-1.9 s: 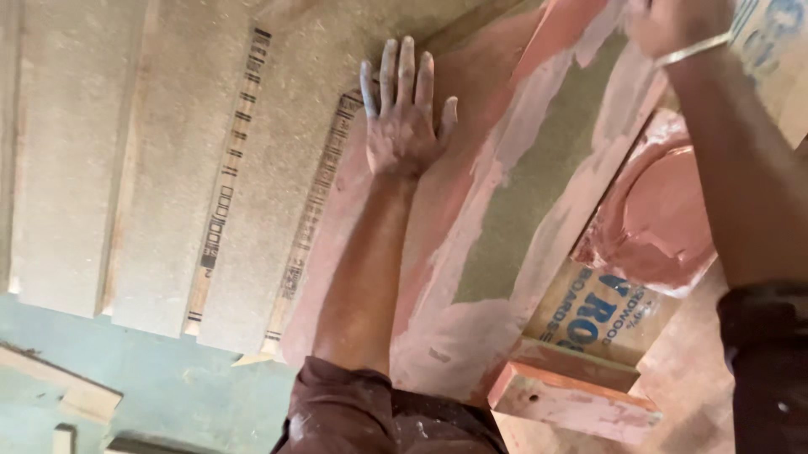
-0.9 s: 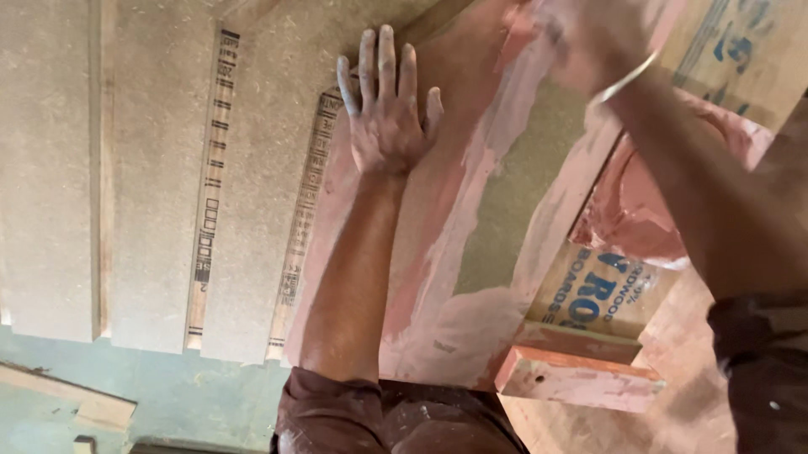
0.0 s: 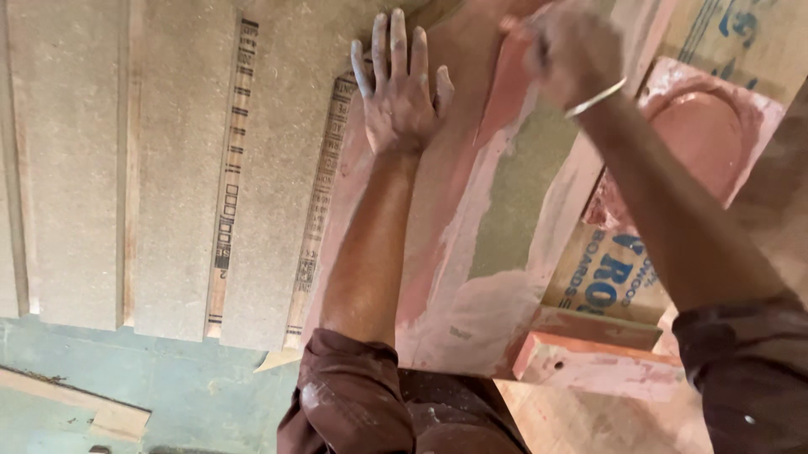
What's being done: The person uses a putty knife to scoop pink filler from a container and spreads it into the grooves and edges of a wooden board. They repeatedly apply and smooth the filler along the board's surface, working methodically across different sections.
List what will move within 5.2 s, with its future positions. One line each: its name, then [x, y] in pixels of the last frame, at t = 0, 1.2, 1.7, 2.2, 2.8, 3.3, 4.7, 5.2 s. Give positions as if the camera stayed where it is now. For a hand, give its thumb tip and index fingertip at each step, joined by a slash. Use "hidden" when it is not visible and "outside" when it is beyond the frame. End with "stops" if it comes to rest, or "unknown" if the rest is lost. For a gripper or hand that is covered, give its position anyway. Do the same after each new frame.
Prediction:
filler-coated putty knife blade: [523, 30] [446, 294] [442, 330] [421, 339] [424, 374] [402, 373] [467, 331] [704, 422]
left hand: [439, 69]/[415, 28] [373, 222]/[352, 179] [372, 243]/[355, 200] [374, 242]/[358, 201] [366, 273]/[350, 236] [355, 274]/[337, 241] [344, 294]/[328, 265] outside
right hand: [528, 51]/[532, 46] [448, 294]/[450, 280] [457, 337]/[441, 314] [423, 345]/[429, 332] [441, 369]/[421, 351] [408, 379]/[406, 363] [466, 338]/[459, 320] [696, 432]/[708, 425]

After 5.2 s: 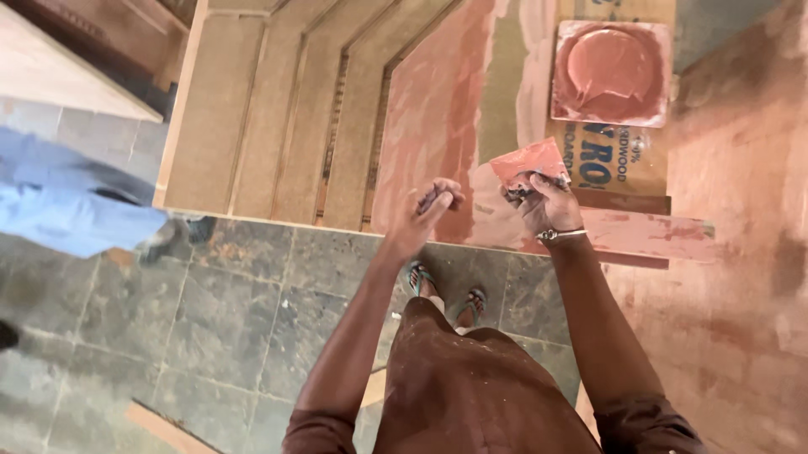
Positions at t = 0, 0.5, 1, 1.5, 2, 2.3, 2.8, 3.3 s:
filler-coated putty knife blade: [528, 168] [620, 192] [654, 178] [642, 187] [620, 174] [622, 173] [592, 178] [601, 165]
left hand: [446, 197]/[456, 193] [492, 217]/[500, 227] [563, 226]/[559, 215] [583, 220]/[579, 215] [577, 221]/[573, 218] [559, 211]/[559, 209] [533, 218]/[533, 215] [515, 221]/[513, 219]
right hand: [533, 180]/[533, 171] [630, 201]/[632, 187] [663, 187]/[660, 177] [643, 195]/[641, 188] [626, 179]/[622, 174] [632, 183]/[630, 177] [603, 173]/[599, 168] [611, 176]/[607, 171]

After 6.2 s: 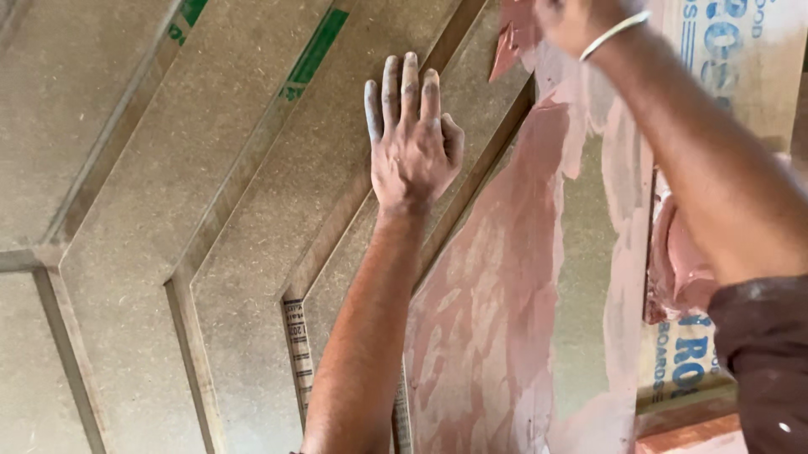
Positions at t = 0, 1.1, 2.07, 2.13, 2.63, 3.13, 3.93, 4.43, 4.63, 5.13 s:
filler-coated putty knife blade: hidden hidden [533, 4] [520, 20] [500, 75] [529, 30] [544, 130] [494, 76] [450, 158] [417, 152]
left hand: [442, 118]/[424, 72] [432, 129]/[416, 69] [433, 127]/[420, 76] [429, 124]/[417, 75] [415, 112]/[414, 73] [422, 103]/[424, 72] [461, 28]/[452, 21] [461, 215]/[433, 157] [419, 229]/[393, 186] [337, 172]/[315, 130]

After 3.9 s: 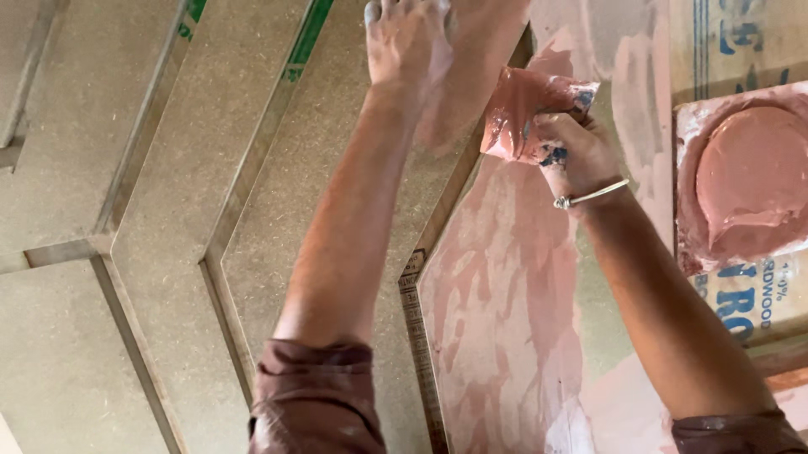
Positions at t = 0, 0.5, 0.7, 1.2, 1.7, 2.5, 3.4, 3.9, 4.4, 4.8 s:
filler-coated putty knife blade: [533, 113] [477, 62] [445, 147] [409, 144] [430, 193] [411, 163] [382, 287] [461, 137] [517, 31] [394, 254]
left hand: [445, 15]/[438, 8] [451, 205]/[422, 148] [411, 220]/[385, 179] [326, 169]/[305, 131] [329, 173]/[309, 136] [323, 178]/[308, 144] [330, 179]/[314, 144] [328, 172]/[310, 137] [328, 167]/[310, 131] [311, 218]/[291, 184]
right hand: [544, 125]/[534, 116] [505, 79]/[469, 66] [483, 139]/[460, 125] [437, 133]/[431, 135] [447, 188]/[434, 178] [432, 170]/[411, 164] [391, 268]/[398, 269] [484, 152]/[456, 135] [506, 45]/[519, 47] [406, 246]/[410, 246]

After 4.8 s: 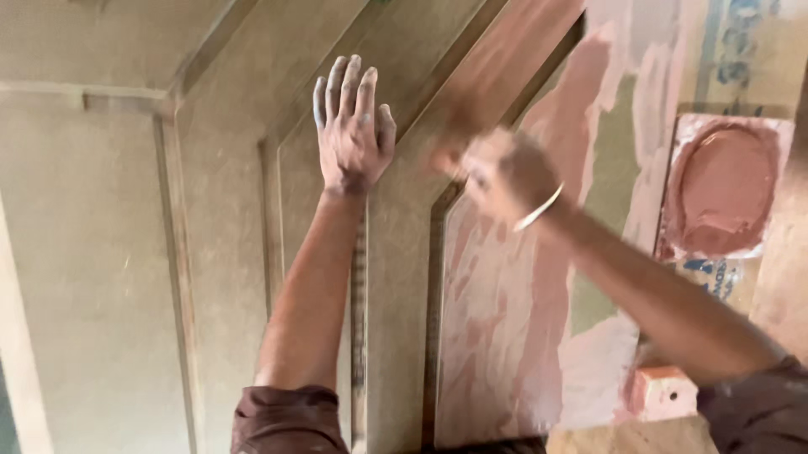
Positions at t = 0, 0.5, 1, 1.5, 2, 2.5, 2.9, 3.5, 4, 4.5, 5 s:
filler-coated putty knife blade: [449, 164] [454, 163] [368, 212] [399, 266] [368, 246] [407, 277] [415, 163] [445, 152] [471, 114] [509, 199] [731, 221]
left hand: [380, 109]/[369, 70] [353, 152]/[343, 115] [315, 195]/[288, 148] [331, 242]/[309, 205] [326, 241]/[306, 201] [335, 274]/[314, 237] [338, 275]/[316, 237] [339, 273]/[314, 235] [341, 269]/[314, 231] [345, 254]/[325, 219] [507, 255]/[514, 222]
right hand: [465, 157]/[467, 159] [473, 167]/[470, 163] [387, 220]/[393, 208] [427, 257]/[415, 244] [395, 255]/[389, 238] [432, 277]/[406, 268] [426, 176]/[416, 169] [464, 164]/[437, 157] [479, 122]/[475, 118] [523, 210]/[519, 216] [749, 229]/[746, 214]

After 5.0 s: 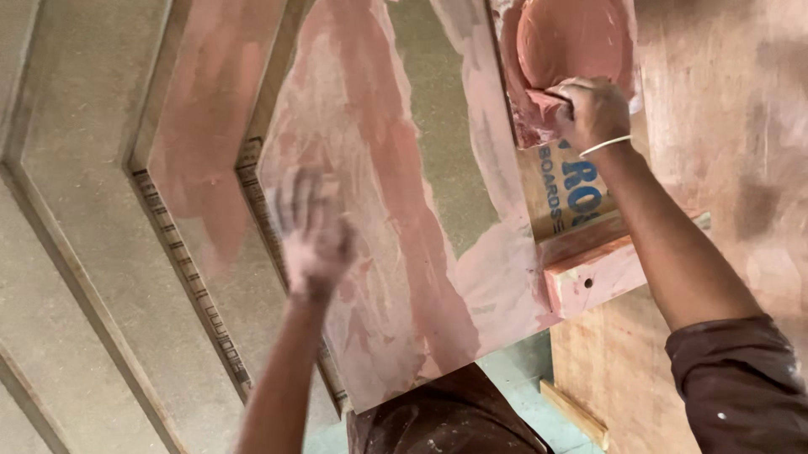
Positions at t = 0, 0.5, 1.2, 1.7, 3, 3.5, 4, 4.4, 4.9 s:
filler-coated putty knife blade: [547, 103] [556, 115] [279, 223] [235, 331] [174, 222] [234, 369] [194, 306] outside [280, 445]
left hand: [337, 214]/[324, 179] [170, 251]/[130, 239] [157, 305]/[112, 290] [147, 325]/[96, 307] [170, 378]/[125, 356] [160, 388]/[126, 360] [165, 387]/[132, 362] stops
right hand: [563, 105]/[556, 92] [555, 115]/[554, 105] [321, 226]/[287, 220] [233, 302]/[208, 303] [193, 230]/[188, 229] [239, 368]/[224, 364] [208, 315]/[199, 306] [267, 451]/[269, 434] [284, 429]/[270, 421]

